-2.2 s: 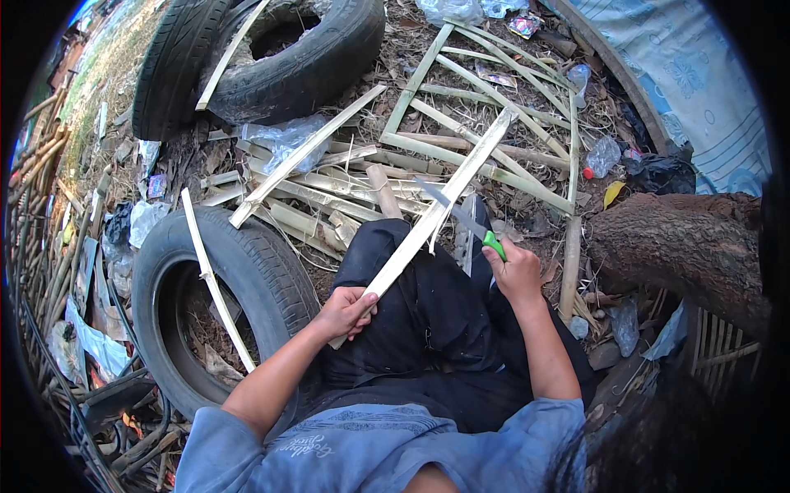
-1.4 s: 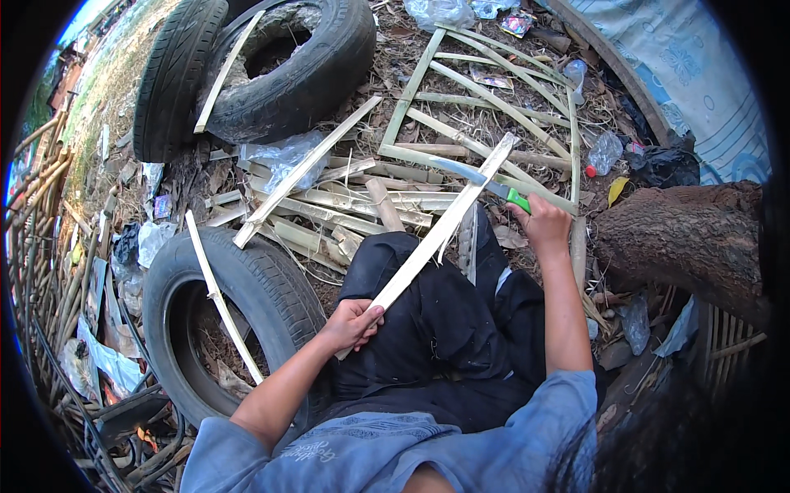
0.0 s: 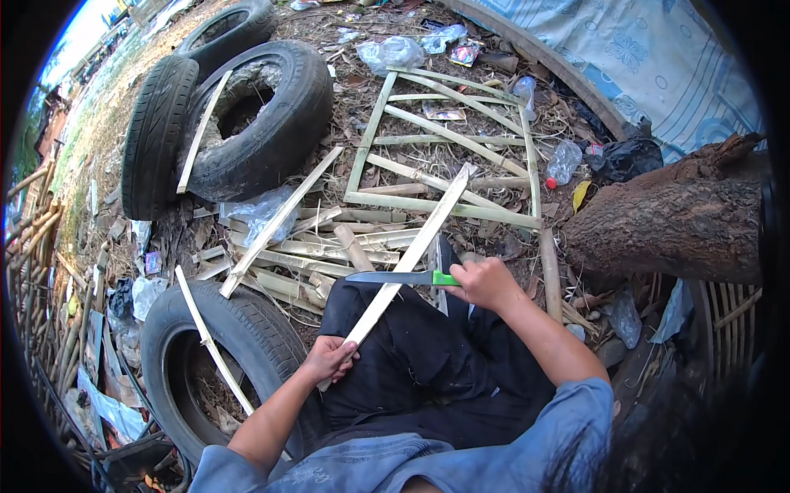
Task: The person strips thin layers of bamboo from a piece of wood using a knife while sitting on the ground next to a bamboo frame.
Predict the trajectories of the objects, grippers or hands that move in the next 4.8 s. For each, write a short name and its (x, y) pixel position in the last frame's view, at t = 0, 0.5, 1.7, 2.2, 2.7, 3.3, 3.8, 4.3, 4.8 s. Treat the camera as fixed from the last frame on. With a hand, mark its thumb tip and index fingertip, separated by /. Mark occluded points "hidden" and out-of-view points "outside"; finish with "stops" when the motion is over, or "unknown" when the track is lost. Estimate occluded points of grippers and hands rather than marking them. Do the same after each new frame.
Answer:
green-handled knife: (411, 279) (473, 195) (510, 156) (518, 178) (574, 262) (375, 297) (383, 294) (456, 194) (400, 274)
long pale bamboo strip: (400, 274) (396, 274) (392, 268) (383, 269) (395, 270) (398, 274) (393, 276) (395, 278) (400, 271)
right hand: (448, 279)/(467, 269) (485, 228)/(504, 229) (477, 190)/(492, 197) (487, 222)/(504, 232) (571, 294)/(582, 298) (399, 312)/(427, 315) (412, 300)/(440, 297) (472, 213)/(496, 222) (435, 262)/(462, 258)

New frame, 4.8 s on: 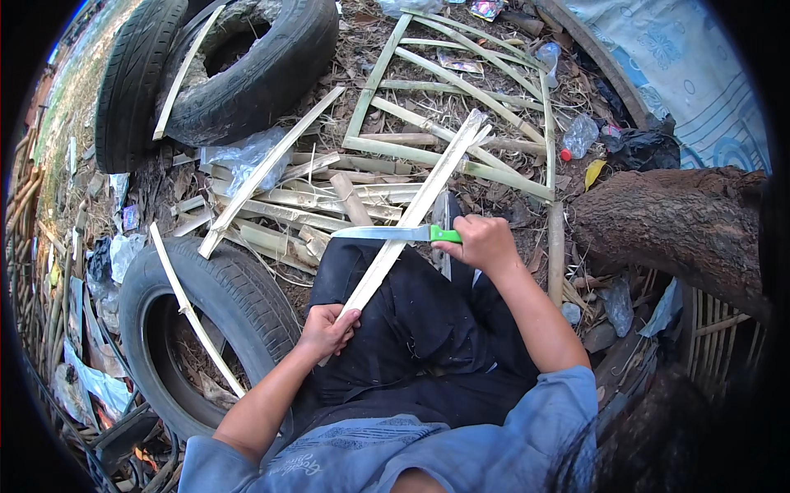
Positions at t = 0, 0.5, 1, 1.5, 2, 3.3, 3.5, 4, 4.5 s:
green-handled knife: (405, 234) (488, 149) (465, 173) (379, 261) (379, 258) (445, 144) (396, 252) (456, 148) (462, 129)
right hand: (445, 225)/(474, 223) (482, 188)/(506, 195) (483, 202)/(503, 199) (413, 279)/(437, 274) (406, 273)/(437, 266) (462, 181)/(489, 189) (431, 252)/(462, 240) (477, 181)/(497, 184) (488, 152)/(505, 161)

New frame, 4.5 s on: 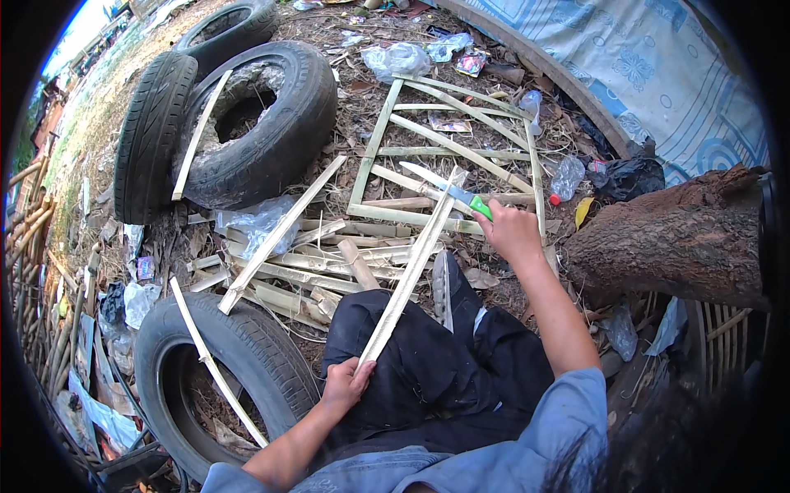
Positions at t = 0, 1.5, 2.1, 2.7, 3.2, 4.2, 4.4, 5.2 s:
green-handled knife: (453, 191) (484, 183) (461, 274) (384, 308) (383, 298) (461, 202) (430, 247) (457, 246)
left hand: (374, 361)/(370, 377) (374, 362)/(370, 377) (370, 372)/(362, 377) (364, 362)/(359, 367) (364, 364)/(357, 369) stops
right hand: (478, 210)/(495, 216) (508, 205)/(527, 209) (474, 309)/(477, 306) (405, 327)/(426, 331) (415, 310)/(438, 310) (482, 237)/(483, 247) (452, 271)/(456, 284) (471, 274)/(470, 293)

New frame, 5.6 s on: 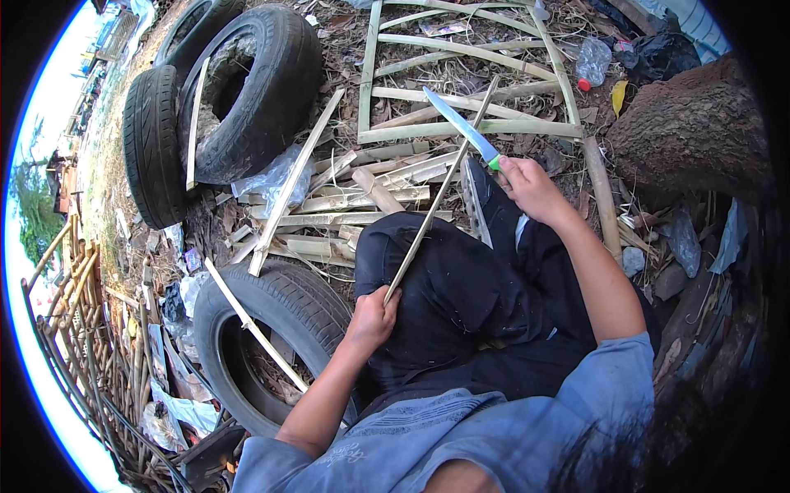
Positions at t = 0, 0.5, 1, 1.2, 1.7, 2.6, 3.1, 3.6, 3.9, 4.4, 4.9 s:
green-handled knife: (472, 136) (480, 157) (469, 144) (491, 122) (470, 144) (477, 135) (471, 164) (470, 182) (464, 180) (453, 213) (444, 237)
right hand: (496, 163)/(500, 188) (498, 171)/(501, 200) (499, 165)/(506, 193) (501, 163)/(508, 191) (499, 157)/(505, 184) (493, 173)/(499, 200) (492, 173)/(503, 203) (492, 187)/(507, 218) (493, 192)/(503, 221) (476, 223)/(490, 253) (463, 244)/(476, 271)

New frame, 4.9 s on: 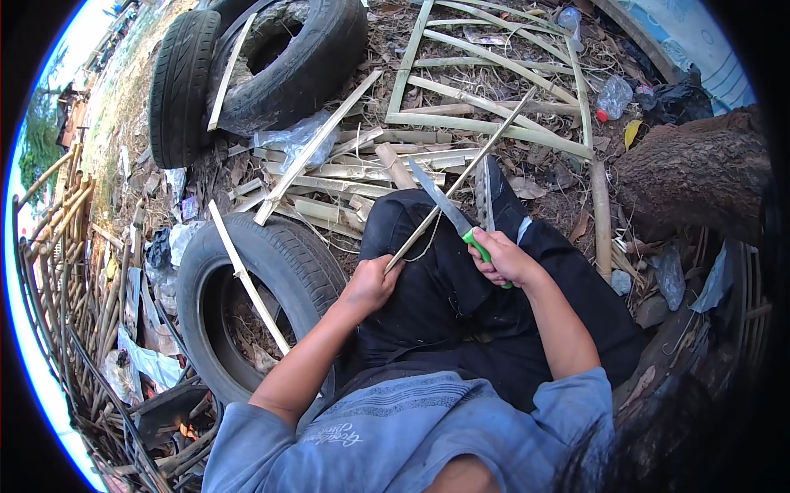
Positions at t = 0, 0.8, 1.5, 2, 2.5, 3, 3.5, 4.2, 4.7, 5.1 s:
green-handled knife: (456, 218) (455, 212) (452, 224) (442, 233) (448, 224) (441, 233) (428, 253) (420, 258) (424, 261) (411, 272)
long pale bamboo strip: (452, 191) (452, 193) (455, 193) (455, 194) (454, 195) (453, 194) (451, 199) (416, 231) (413, 241) (406, 243)
left hand: (400, 261)/(393, 269) (401, 263)/(394, 270) (402, 264)/(395, 271) (402, 264)/(396, 270) (404, 263)/(397, 269) (403, 263)/(395, 270) (404, 271)/(392, 276) (343, 304)/(335, 298) (336, 295)/(335, 283) (338, 291)/(335, 281)
right hand: (473, 228)/(479, 256) (477, 227)/(480, 250) (472, 236)/(478, 263) (466, 246)/(473, 272) (474, 244)/(475, 267) (462, 254)/(468, 280) (450, 264)/(455, 293) (438, 272)/(444, 300) (443, 277)/(447, 308) (428, 287)/(430, 318)

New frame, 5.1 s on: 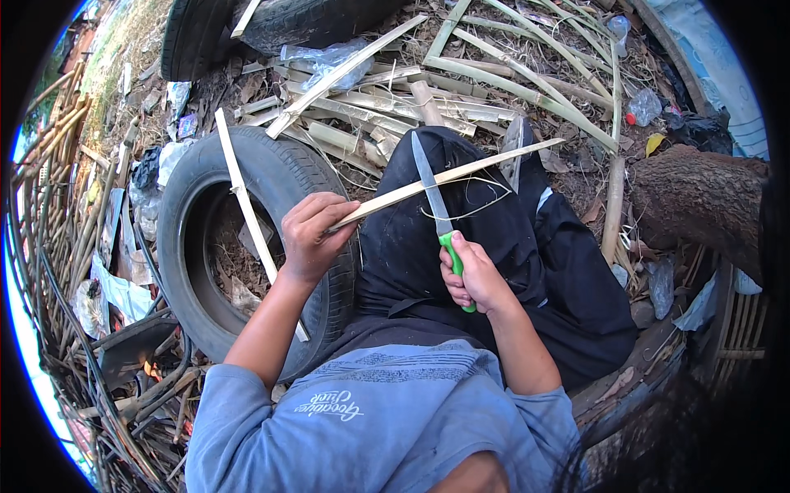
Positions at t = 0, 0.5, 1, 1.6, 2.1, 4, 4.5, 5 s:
green-handled knife: (438, 211) (411, 225) (400, 233) (414, 220) (415, 208) (418, 175) (416, 183) (407, 185)
long pale bamboo strip: (442, 177) (440, 179) (437, 181) (443, 182) (448, 184) (474, 131) (472, 136) (461, 136)
left hand: (355, 217)/(355, 204) (363, 216)/(359, 204) (366, 217)/(361, 206) (374, 223)/(370, 212) (385, 227)/(379, 216) (426, 198)/(418, 227) (423, 202)/(421, 227) (414, 209)/(410, 233)
right hand: (454, 230)/(449, 264) (430, 243)/(430, 279) (420, 250)/(421, 290) (423, 255)/(420, 282) (386, 272)/(409, 274) (443, 198)/(468, 204) (445, 200)/(474, 199) (435, 200)/(464, 202)

